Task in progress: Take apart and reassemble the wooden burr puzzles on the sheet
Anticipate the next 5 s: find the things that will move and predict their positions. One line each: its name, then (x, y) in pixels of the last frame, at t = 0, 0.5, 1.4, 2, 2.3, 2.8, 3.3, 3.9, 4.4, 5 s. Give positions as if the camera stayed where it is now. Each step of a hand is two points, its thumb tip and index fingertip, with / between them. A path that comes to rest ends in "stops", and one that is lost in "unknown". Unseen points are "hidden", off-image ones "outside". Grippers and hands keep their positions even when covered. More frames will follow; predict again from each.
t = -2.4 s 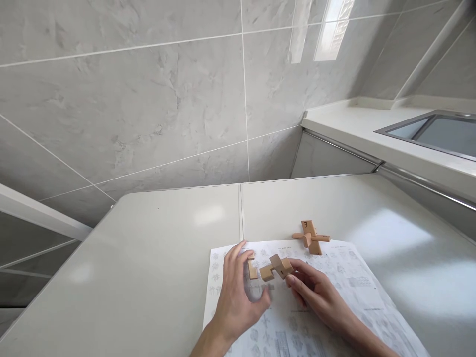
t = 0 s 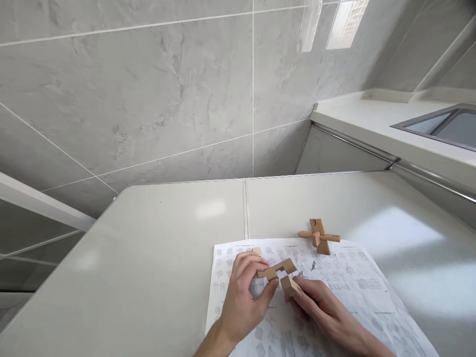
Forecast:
light wooden notched bar: (258, 262) (258, 262) (270, 267) (264, 287) (261, 294) (233, 266) (225, 263) (224, 260) stops
light wooden notched bar: (280, 269) (249, 251) (258, 275) hidden hidden hidden hidden hidden (215, 261) (215, 261)
light wooden notched bar: (290, 287) (289, 284) (279, 267) (271, 284) (270, 288) (240, 260) (232, 256) stops
brown flat notched slat marked 1: (320, 236) (320, 236) (320, 236) (320, 236) (320, 236) (320, 236) (320, 236) (320, 236) (319, 230) (298, 249)
brown flat notched slat marked 3: (322, 237) (322, 237) (322, 237) (322, 237) (322, 237) (322, 237) (322, 237) (322, 237) (323, 235) (303, 252)
brown flat slat with oval slot: (316, 239) (316, 239) (316, 239) (316, 239) (316, 239) (316, 239) (316, 239) (316, 239) (318, 239) (305, 255)
left hand: (278, 280)/(276, 279) (248, 257)/(244, 268) (269, 292)/(271, 251) (277, 304)/(279, 267) (280, 307)/(274, 278) (249, 267)/(242, 252) (237, 260)/(235, 248) (250, 266)/(252, 253) (288, 315)/(291, 315) (273, 287)/(275, 270)
right hand: (290, 286)/(297, 313) (289, 282)/(282, 286) (289, 283)/(278, 268) (290, 303)/(273, 292) (291, 306)/(274, 295) (288, 291)/(276, 287) (287, 288)/(279, 291) (300, 262)/(289, 267) (322, 242)/(315, 238) (297, 266)/(294, 285)

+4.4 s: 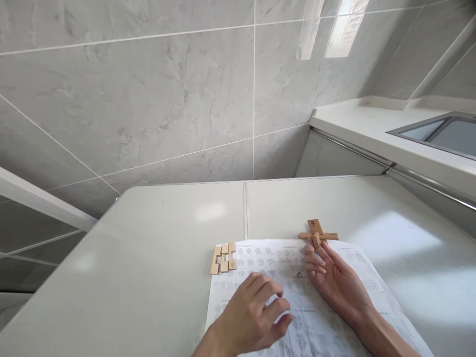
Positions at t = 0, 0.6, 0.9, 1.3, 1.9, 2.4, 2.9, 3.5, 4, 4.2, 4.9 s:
brown flat notched slat marked 1: (317, 231) (296, 249) (281, 272) (277, 270) (277, 275) (274, 279) (278, 285) (279, 294) (253, 261) (260, 270) (254, 273)
brown flat notched slat marked 3: (321, 236) (301, 252) (286, 272) (280, 268) (278, 270) (275, 275) (283, 280) (268, 289) (280, 259) (283, 255) (276, 268)
brown flat slat with oval slot: (316, 240) (303, 254) (283, 276) (279, 269) (276, 272) (272, 276) (277, 283) (279, 288) (288, 258) (293, 255) (285, 267)
left hand: (287, 313)/(289, 313) (272, 286)/(275, 269) (268, 281)/(275, 268) (266, 274)/(272, 275) (271, 300)/(268, 258) (285, 308)/(266, 251) (294, 323)/(273, 260) (302, 336)/(274, 265) (266, 275)/(245, 242) (271, 289)/(254, 250) (268, 281)/(265, 263)
right hand: (320, 242)/(313, 239) (295, 265)/(292, 285) (285, 288)/(290, 306) (287, 278)/(290, 299) (292, 269)/(284, 266) (291, 273)/(282, 270) (293, 279)/(282, 280) (291, 281)/(281, 283) (299, 261)/(292, 261) (302, 258)/(295, 258) (295, 269)/(289, 273)

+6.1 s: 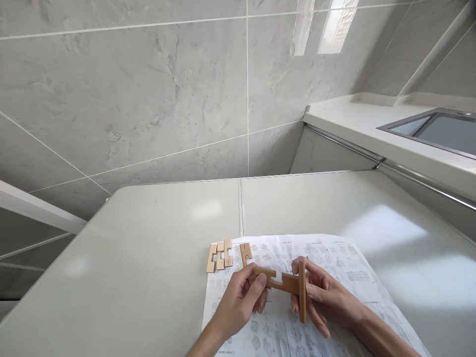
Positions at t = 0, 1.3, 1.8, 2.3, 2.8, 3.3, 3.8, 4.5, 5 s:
brown flat notched slat marked 3: (278, 282) (278, 275) (276, 273) (268, 265) (278, 281) (278, 280) (276, 272) (273, 262) (273, 262)
brown flat slat with oval slot: (303, 290) (301, 279) (305, 278) (304, 263) (307, 260) (304, 272) (291, 284) (285, 271) (283, 270)
left hand: (266, 274)/(273, 287) (265, 270)/(269, 285) (262, 269)/(262, 287) (256, 262)/(255, 283) (267, 271)/(257, 294) (266, 270)/(257, 292) (265, 269)/(264, 289) (234, 251)/(262, 253) (237, 253)/(258, 251)
right hand: (301, 284)/(296, 281) (298, 274)/(288, 272) (296, 269)/(293, 272) (298, 257)/(293, 258) (303, 252)/(300, 271) (299, 262)/(296, 276) (288, 279)/(286, 293) (286, 270)/(282, 279) (285, 268)/(280, 274)

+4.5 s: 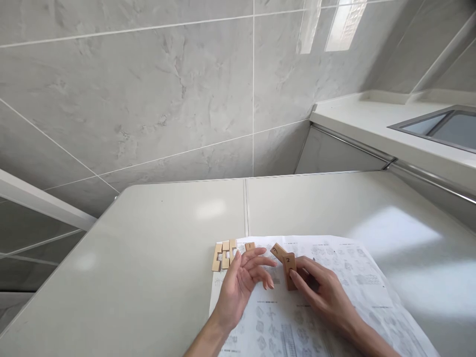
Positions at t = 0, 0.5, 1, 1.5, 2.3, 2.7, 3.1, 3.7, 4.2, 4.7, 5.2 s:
brown flat notched slat marked 1: (251, 251) (251, 251) (251, 251) (260, 268) (271, 285) (271, 285) (267, 288) hidden hidden (239, 269) (231, 278)
brown flat notched slat marked 3: (281, 255) (281, 255) (281, 255) (281, 255) (285, 279) (284, 279) (277, 282) hidden hidden (247, 280) (243, 282)
brown flat slat with oval slot: (291, 271) (289, 270) (295, 268) (299, 266) (291, 268) (289, 272) (287, 282) (267, 288) (261, 285) (256, 285) (255, 285)
left hand: (240, 249)/(268, 252) (243, 251)/(264, 250) (257, 265)/(263, 258) (253, 264)/(260, 247) (287, 304)/(285, 263) (290, 310)/(286, 263) (280, 301)/(284, 263) (281, 301)/(283, 265) (262, 284)/(277, 259) (250, 259)/(252, 248) (201, 230)/(201, 230)
right hand: (292, 270)/(288, 279) (291, 268)/(286, 274) (296, 263)/(297, 279) (299, 259)/(311, 280) (292, 268)/(288, 254) (291, 271)/(286, 258) (290, 276)/(279, 261) (290, 289)/(271, 276) (290, 292)/(270, 279) (292, 288)/(273, 280) (291, 282)/(276, 280)

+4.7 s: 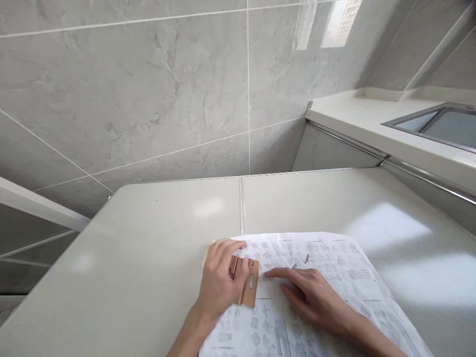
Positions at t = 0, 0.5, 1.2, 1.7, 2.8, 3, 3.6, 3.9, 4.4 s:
brown flat notched slat marked 1: (234, 268) (227, 276) stops
left hand: (244, 258)/(247, 246) (195, 230)/(195, 229) (200, 229)/(199, 230) (204, 230)/(202, 231) (208, 229)/(204, 228) (208, 229)/(204, 229) (203, 227)/(205, 230) (205, 228)/(204, 229) (219, 244)/(217, 235)
right hand: (286, 285)/(268, 277) (285, 279)/(271, 277) stops

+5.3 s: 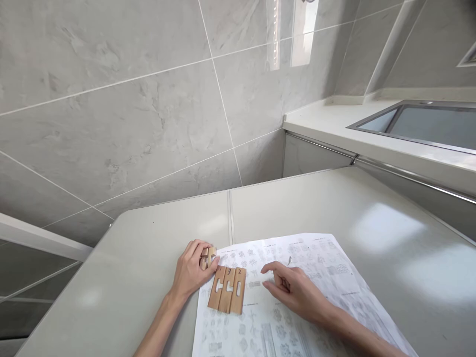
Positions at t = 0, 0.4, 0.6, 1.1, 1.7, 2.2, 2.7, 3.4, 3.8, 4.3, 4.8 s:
light wooden notched bar: (205, 258) (202, 259) (202, 267) (258, 295) (272, 274) (266, 275) (265, 270) (261, 270) stops
light wooden notched bar: hidden hidden hidden hidden (270, 278) (270, 283) (257, 272) (262, 273) (263, 272) (268, 272) (268, 272)
light wooden notched bar: (211, 256) (209, 256) (212, 262) (269, 287) (285, 276) (286, 278) (287, 278) (296, 265) (289, 262) (283, 256) (272, 280)
left hand: (216, 255)/(213, 251) (212, 255)/(209, 252) (213, 263)/(213, 256) (274, 293)/(272, 278) (288, 301)/(273, 257) (288, 295)/(271, 264) (275, 289)/(259, 254) (271, 294)/(260, 256) (273, 290)/(260, 252) (279, 294)/(263, 254) (281, 297)/(264, 256)
right hand: (267, 282)/(262, 280) (269, 281)/(263, 283) (268, 281)/(264, 287) (275, 276)/(253, 288) (271, 275)/(268, 285) (267, 276)/(271, 290) (272, 280)/(279, 285) (283, 262)/(279, 260) (283, 261)/(279, 259) (283, 264)/(280, 274) (275, 285)/(276, 285)

